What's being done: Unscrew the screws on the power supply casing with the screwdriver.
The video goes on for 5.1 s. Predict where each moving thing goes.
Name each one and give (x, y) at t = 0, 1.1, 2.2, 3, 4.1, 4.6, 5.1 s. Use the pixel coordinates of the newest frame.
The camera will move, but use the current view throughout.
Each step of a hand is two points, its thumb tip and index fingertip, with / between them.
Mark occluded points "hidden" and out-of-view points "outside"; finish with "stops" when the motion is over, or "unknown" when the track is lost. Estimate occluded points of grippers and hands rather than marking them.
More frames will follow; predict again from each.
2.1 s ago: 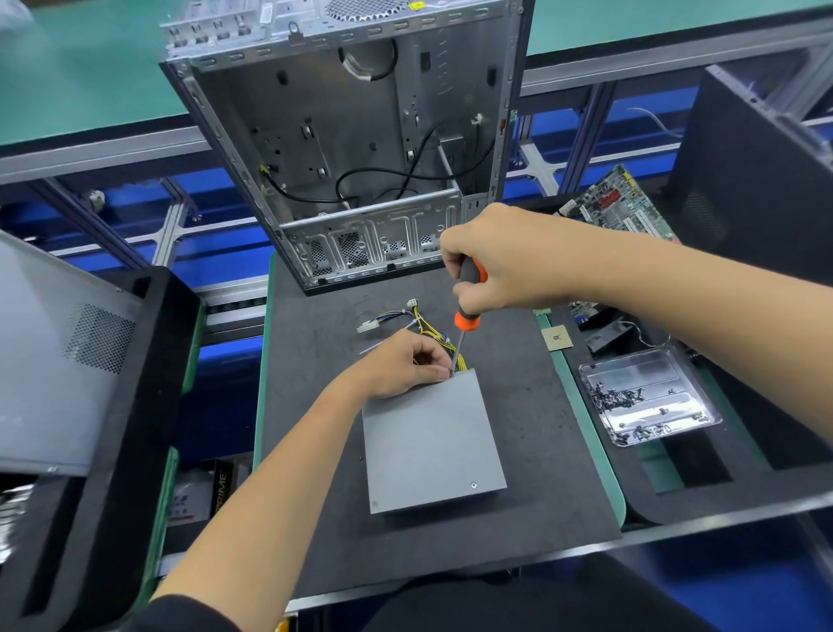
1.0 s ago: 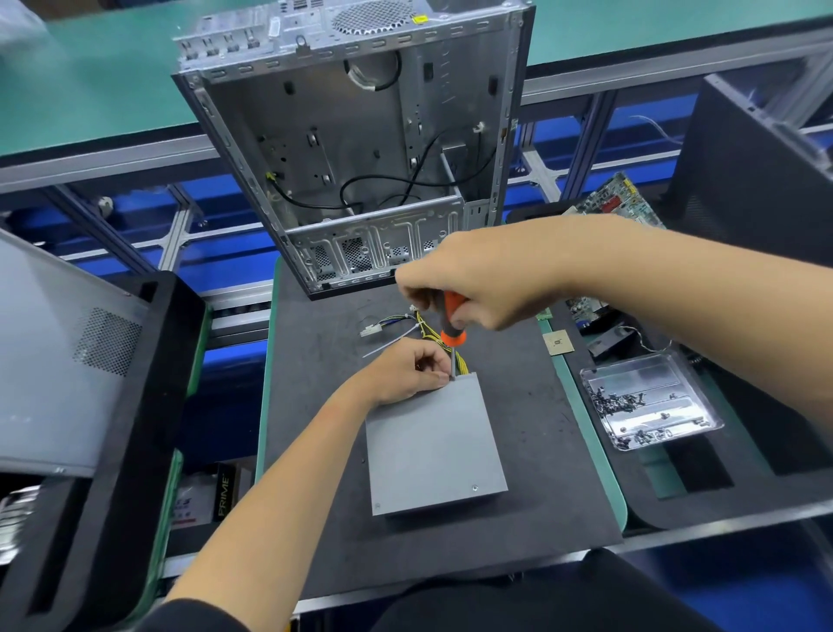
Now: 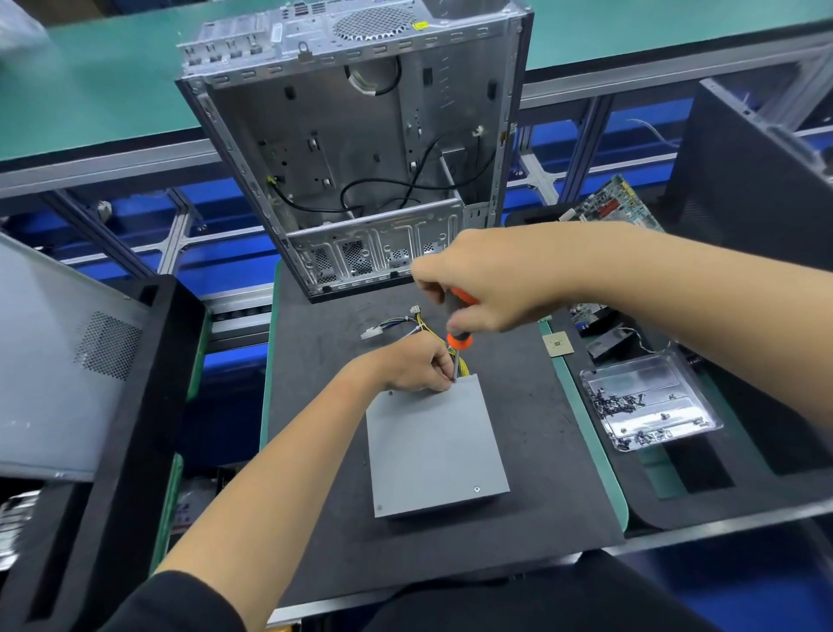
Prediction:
orange and black screwdriver: (459, 335) (464, 336) (463, 334) (467, 328) (479, 313) (477, 338) (476, 336)
left hand: (441, 382)/(441, 386) (443, 382)/(445, 383) (445, 380)/(442, 384) (450, 383)/(449, 382) (447, 376)/(451, 368) (435, 383)/(447, 364) (418, 342)/(424, 344)
right hand: (445, 321)/(445, 298) (432, 307)/(454, 298) (437, 318)/(449, 297) (461, 316)/(452, 301) (465, 292)/(473, 278) (455, 315)/(464, 300) (454, 316)/(466, 301)

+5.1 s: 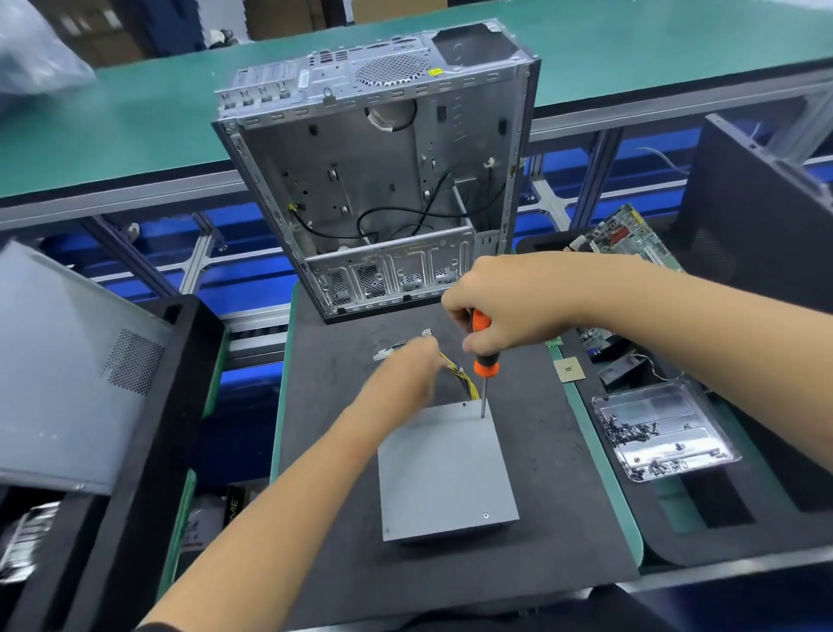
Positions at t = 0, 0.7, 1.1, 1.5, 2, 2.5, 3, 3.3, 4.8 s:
orange and black screwdriver: (485, 362) (340, 331) (334, 344) (333, 335) (362, 363) (383, 368) (395, 371) (387, 378) (378, 392)
left hand: (429, 366)/(435, 367) (316, 386)/(325, 390) (322, 396)/(332, 392) (336, 379)/(345, 371) (380, 403)/(390, 406) (393, 411)/(401, 413) (390, 411)/(401, 413) (395, 414)/(401, 416) (391, 417)/(394, 415)
right hand: (464, 342)/(476, 327) (320, 312)/(337, 298) (316, 323)/(327, 311) (307, 310)/(327, 296) (336, 340)/(355, 324) (359, 343)/(377, 330) (375, 352)/(398, 339) (358, 355)/(383, 344) (377, 373)/(354, 380)

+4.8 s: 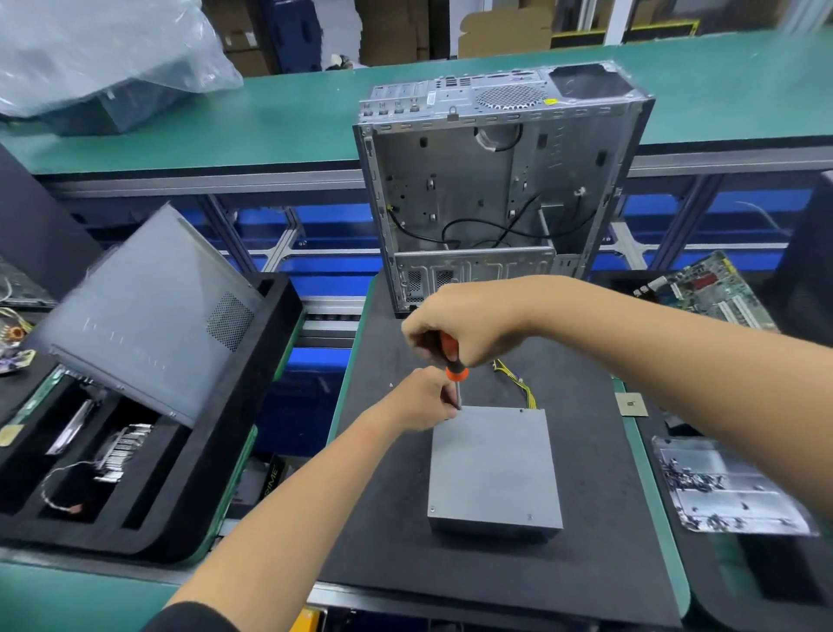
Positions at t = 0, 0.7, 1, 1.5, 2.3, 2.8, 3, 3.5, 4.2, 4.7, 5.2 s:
orange and black screwdriver: (456, 369) (466, 358) (462, 356) (457, 364) (468, 361) (464, 360) (463, 357) (460, 357) (463, 362) (456, 368) (470, 356)
right hand: (457, 353)/(437, 354) (439, 333)/(453, 330) (466, 345)/(453, 330) (456, 354)/(445, 347) (436, 323)/(457, 319) (433, 323)/(458, 318) (468, 337)/(451, 328) (452, 341)/(451, 326) (470, 346)/(448, 350) (461, 354)/(441, 355) (465, 347)/(459, 343)

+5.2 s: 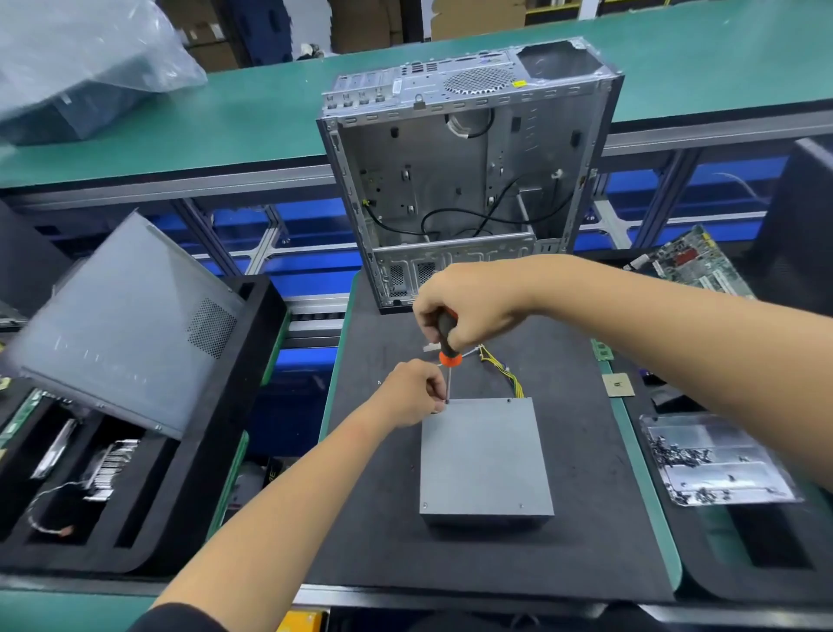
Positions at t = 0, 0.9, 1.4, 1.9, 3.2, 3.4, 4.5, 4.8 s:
orange and black screwdriver: (450, 352) (453, 354) (443, 354) (435, 351) (443, 354) (444, 350) (437, 356) (436, 361)
right hand: (445, 343)/(439, 339) (425, 320)/(439, 314) (405, 336)/(437, 327) (423, 359)/(427, 342) (417, 316)/(440, 319) (452, 333)/(424, 327) (438, 343)/(418, 336) (402, 331)/(424, 325)

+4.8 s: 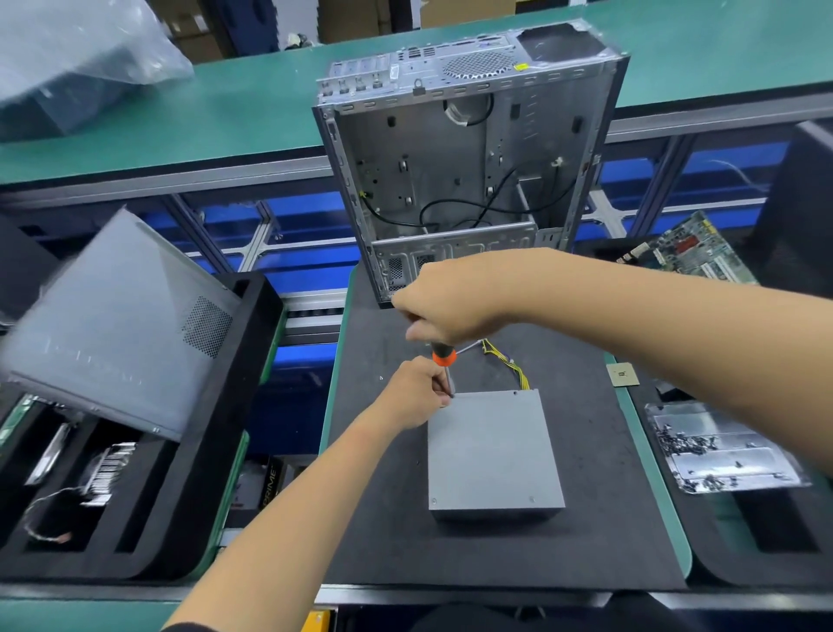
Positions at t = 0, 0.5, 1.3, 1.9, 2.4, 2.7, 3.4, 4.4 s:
orange and black screwdriver: (444, 354) (449, 349) (451, 350) (448, 347) (459, 349) (442, 351) (450, 351) (459, 345)
left hand: (441, 398)/(445, 396) (439, 400)/(443, 393) (440, 400)/(447, 394) (443, 401)/(446, 396) (440, 400)/(447, 395) (440, 401)/(445, 396) (442, 401)/(446, 396) (461, 428)/(450, 397)
right hand: (409, 324)/(431, 318) (421, 315)/(451, 316) (457, 330)/(434, 333) (440, 332)/(431, 318) (433, 309)/(449, 310) (449, 340)/(421, 330) (410, 305)/(435, 299) (446, 320)/(456, 303)

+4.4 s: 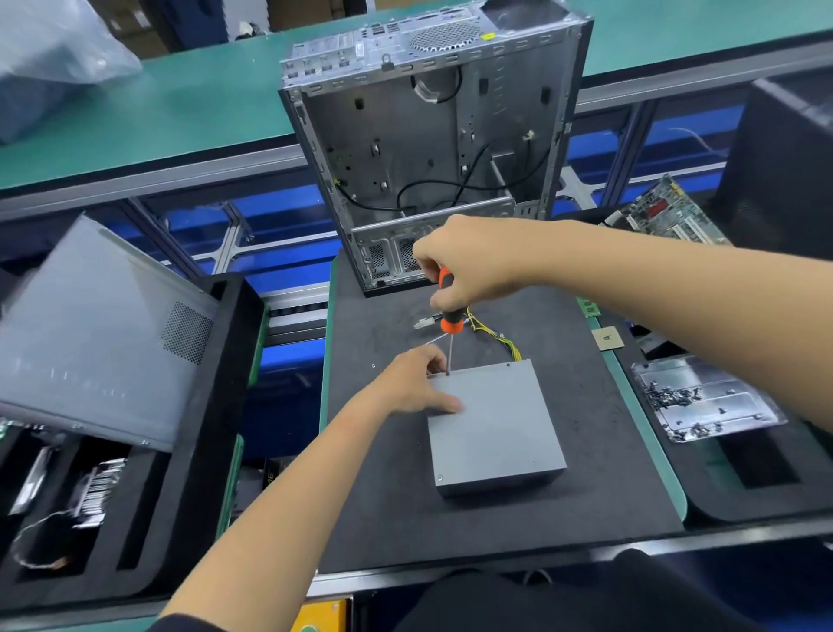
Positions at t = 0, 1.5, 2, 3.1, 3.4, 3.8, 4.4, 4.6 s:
orange and black screwdriver: (452, 319) (456, 329) (437, 394) (434, 433) (434, 437) (443, 449) (436, 457) (435, 459)
left hand: (459, 404)/(445, 375) (458, 396)/(433, 374) (424, 434)/(442, 434) (430, 469)/(440, 474) (433, 472)/(438, 473) (430, 473)/(443, 477) (439, 484)/(434, 479) (433, 485)/(435, 477)
right hand: (437, 296)/(445, 278) (442, 310)/(452, 291) (422, 376)/(432, 352) (414, 408)/(435, 381) (411, 412)/(433, 383) (398, 420)/(441, 404) (387, 443)/(427, 423) (405, 443)/(400, 426)

